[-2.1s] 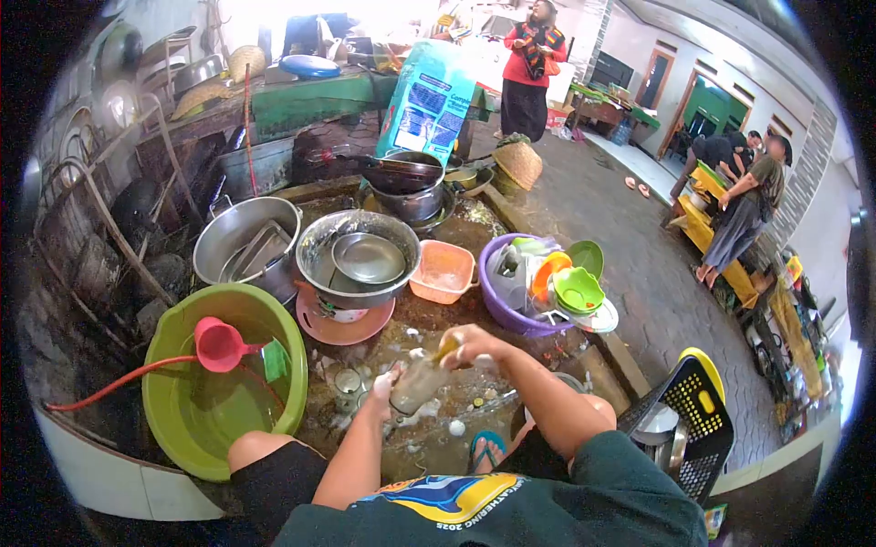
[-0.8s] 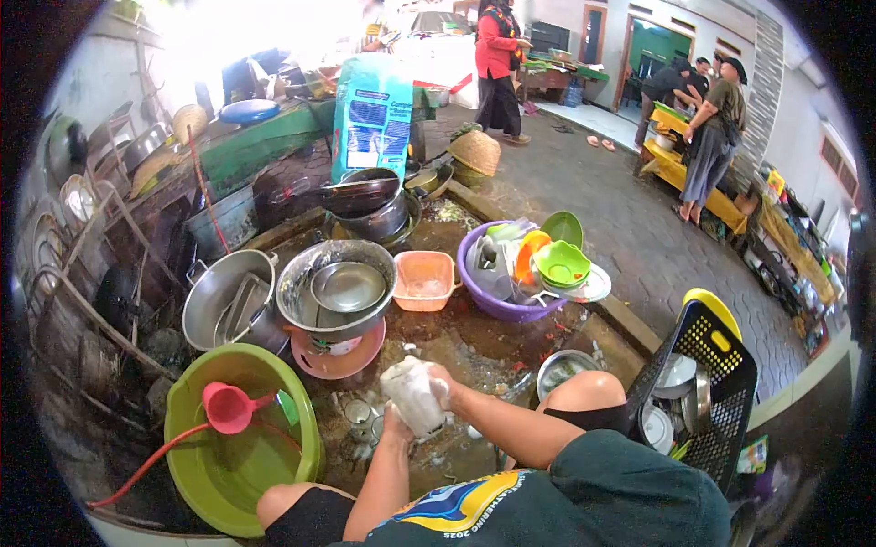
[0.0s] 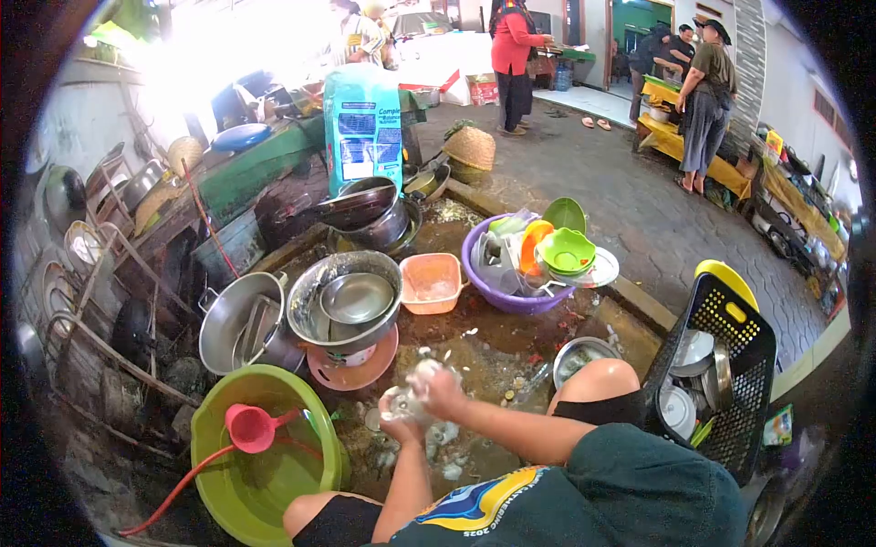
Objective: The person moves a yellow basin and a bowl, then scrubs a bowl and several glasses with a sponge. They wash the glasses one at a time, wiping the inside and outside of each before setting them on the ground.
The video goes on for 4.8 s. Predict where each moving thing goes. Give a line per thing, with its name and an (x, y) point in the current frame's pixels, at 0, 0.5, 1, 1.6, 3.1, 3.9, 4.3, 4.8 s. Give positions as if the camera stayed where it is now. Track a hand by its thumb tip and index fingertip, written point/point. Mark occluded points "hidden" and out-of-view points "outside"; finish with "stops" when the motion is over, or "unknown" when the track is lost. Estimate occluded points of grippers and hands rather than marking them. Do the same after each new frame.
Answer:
yellow sponge: (424, 376) (423, 409) (441, 358) (438, 360) (432, 430) (440, 359) (439, 364) (428, 430)
clear glass mug: (402, 406) (408, 407) (442, 402) (438, 403) (409, 427) (435, 408) (435, 406) (395, 389)
left hand: (384, 398)/(393, 391) (398, 392)/(398, 387) (419, 398)/(437, 383) (422, 396)/(434, 389) (410, 418)/(417, 409) (416, 400)/(419, 390) (418, 393)/(424, 383) (368, 401)/(365, 392)
right hand: (415, 385)/(413, 378) (432, 431)/(424, 428) (439, 355)/(440, 350) (428, 385)/(422, 367) (433, 443)/(412, 438) (423, 384)/(423, 374) (441, 362)/(433, 357) (418, 419)/(412, 423)

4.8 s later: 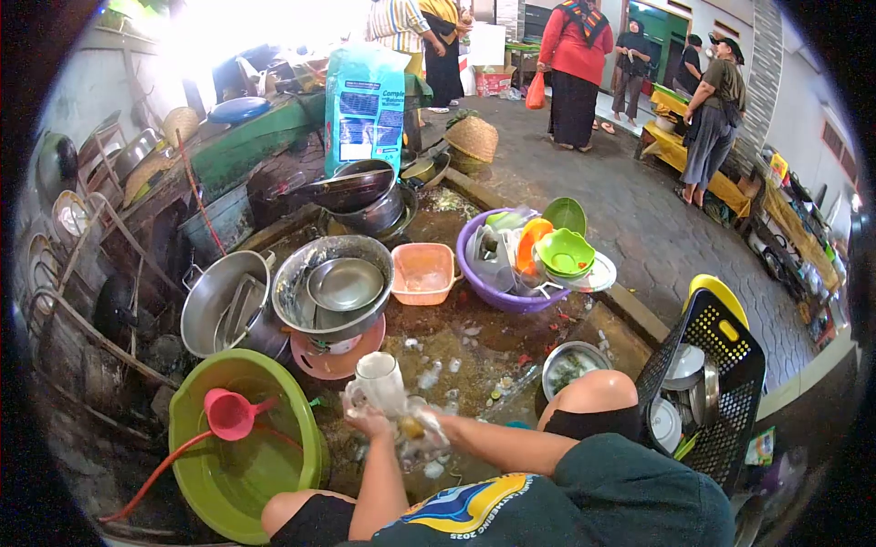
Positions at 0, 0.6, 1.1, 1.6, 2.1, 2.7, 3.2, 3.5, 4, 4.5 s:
yellow sponge: (412, 427) (487, 370) (552, 312) hidden hidden hidden (513, 242) hidden hidden hidden
clear glass mug: (381, 384) (455, 400) stops
tall clear glass: hidden hidden hidden (497, 269) (497, 269) (498, 262) (488, 223) (400, 357) (404, 403) (408, 408)
left hand: (352, 396)/(350, 386) (427, 418)/(422, 402) (453, 425)/(452, 420) (456, 430)/(445, 421) (450, 414)/(446, 407) (440, 407)/(437, 399) (438, 392)/(437, 385) (371, 360)/(391, 348) (388, 381)/(405, 381) (391, 387)/(403, 389)
right hand: (402, 415)/(396, 419) (457, 395)/(463, 388) (554, 318)/(539, 318) (575, 395)/(579, 391) (579, 372)/(579, 371) (491, 270)/(499, 273) (516, 225)/(506, 223) (422, 361)/(407, 358) (388, 413)/(389, 412) (390, 406)/(389, 410)

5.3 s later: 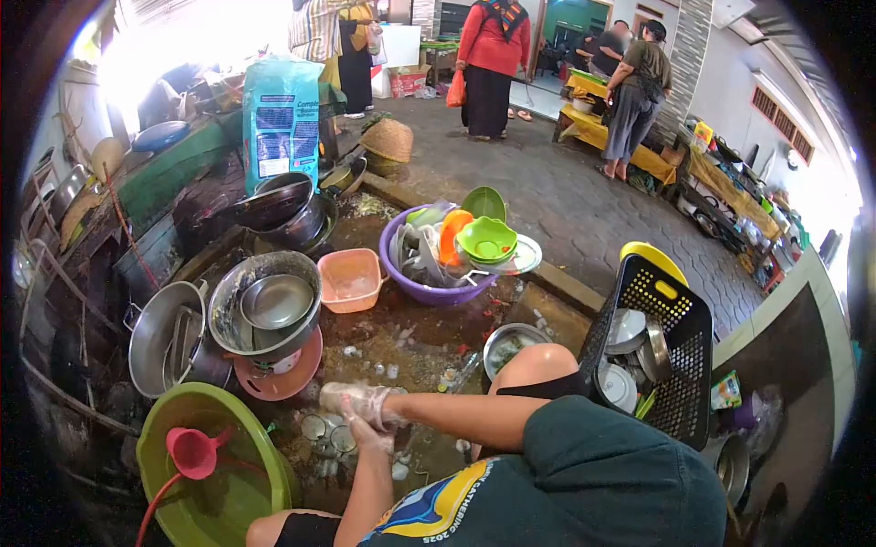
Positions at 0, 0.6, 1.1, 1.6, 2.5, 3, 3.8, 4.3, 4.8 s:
yellow sponge: hidden (353, 381) (347, 392) (341, 402) (355, 343) hidden hidden hidden (437, 277)
tall clear glass: (348, 401) (366, 408) (397, 418) (322, 414) (368, 395) (333, 362) (344, 387) stops
left hand: (340, 397)/(366, 386) (351, 397)/(363, 387) (379, 391)/(400, 387) (306, 397)/(319, 385) (357, 379)/(360, 371) (347, 361)/(321, 351) (355, 389)/(332, 381) (353, 393)/(332, 381) (426, 342)/(394, 307)
right hand: (342, 410)/(337, 402) (354, 424)/(346, 417) (355, 363)/(358, 374) (333, 408)/(329, 400) (356, 363)/(345, 352) (538, 371)/(540, 369) (442, 284)/(441, 281) (458, 270)/(457, 256) (445, 281)/(424, 273)

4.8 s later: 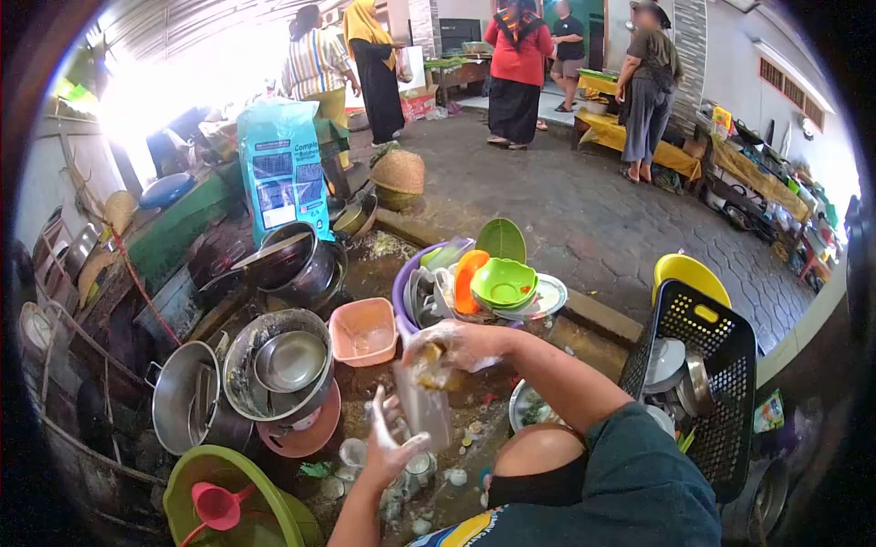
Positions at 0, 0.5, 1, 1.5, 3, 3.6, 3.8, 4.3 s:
yellow sponge: (430, 364) (427, 359) (392, 433) (367, 483) (336, 459) (379, 442) (344, 459) (411, 353)
tall clear glass: (424, 406) (423, 387) (390, 458) (338, 477) (343, 472) (364, 471) (333, 467) (305, 458)
left hand: (423, 433)/(388, 393) (412, 346)/(435, 331) (393, 471)/(392, 444) (307, 468)/(329, 457) (321, 459)/(340, 448) (337, 458)/(360, 445) (307, 458)/(324, 446) (306, 453)/(295, 445)
right hand: (441, 367)/(414, 361) (418, 372)/(405, 355) (390, 432)/(377, 428) (352, 469)/(338, 474) (346, 478)/(329, 464) (364, 435)/(354, 440) (334, 473)/(328, 455) (406, 371)/(413, 372)

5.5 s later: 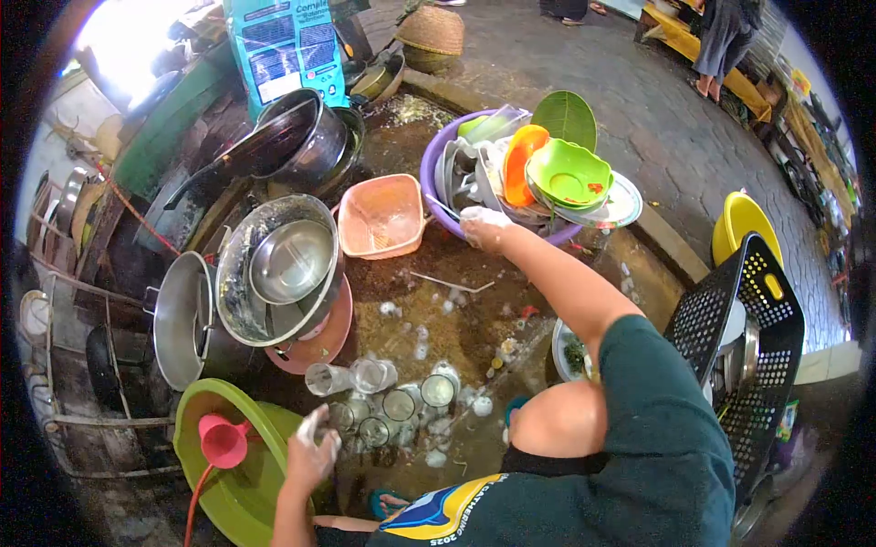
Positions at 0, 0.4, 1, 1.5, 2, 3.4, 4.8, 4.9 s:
yellow sponge: hidden hidden (469, 170) (473, 166) (353, 405) (360, 482) (376, 414) (363, 441)
clear glass mug: (472, 196) (472, 196) (457, 193) (416, 191) (375, 437) (323, 454) (382, 428) (398, 390)
left hand: (331, 436)/(324, 414) (332, 439)/(326, 417) (339, 446)/(333, 423) (358, 430)/(356, 404) (336, 443)/(361, 410) (271, 462)/(289, 446) (352, 435)/(380, 410) (368, 411)/(391, 389)
right hand: (467, 237)/(468, 237) (484, 234)/(488, 232) (472, 169)/(468, 159) (468, 160)/(461, 150) (350, 428)/(315, 408) (346, 483)/(320, 475) (367, 442)/(347, 427) (365, 470)/(340, 460)

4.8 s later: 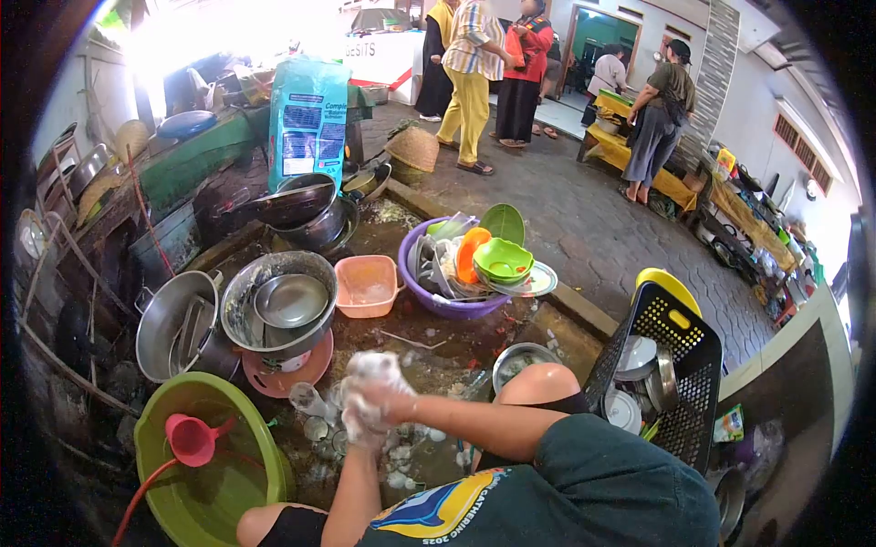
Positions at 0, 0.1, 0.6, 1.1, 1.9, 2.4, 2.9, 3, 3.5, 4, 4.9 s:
yellow sponge: (372, 372) (357, 399) (380, 364) (377, 426) hidden hidden hidden hidden (531, 394) (448, 226) (463, 209)
clear glass mug: (370, 397) (377, 387) (377, 395) (334, 394) (417, 359) (404, 377) stops
clear glass tumbler: (456, 226) (456, 226) (456, 226) (456, 226) (456, 226) (456, 226) (456, 226) (456, 226) (456, 226) (452, 216) (442, 195)
left hand: (349, 393)/(372, 378) (354, 396)/(373, 384) (360, 391)/(373, 380) (305, 401)/(310, 394) (314, 378)/(294, 361) (327, 379)/(312, 360) (344, 391)/(332, 368) (339, 395)/(328, 370) (340, 401)/(332, 378) (342, 392)/(341, 374) (364, 399)/(367, 379)
right hand: (361, 397)/(349, 382) (354, 428)/(335, 417) (374, 360)/(361, 361) (366, 401)/(352, 413) (435, 347)/(436, 347) (411, 363)/(419, 357) (513, 362)/(509, 361) (527, 379)/(526, 372) (530, 390)/(533, 387) (450, 223)/(453, 226) (468, 207)/(461, 202)

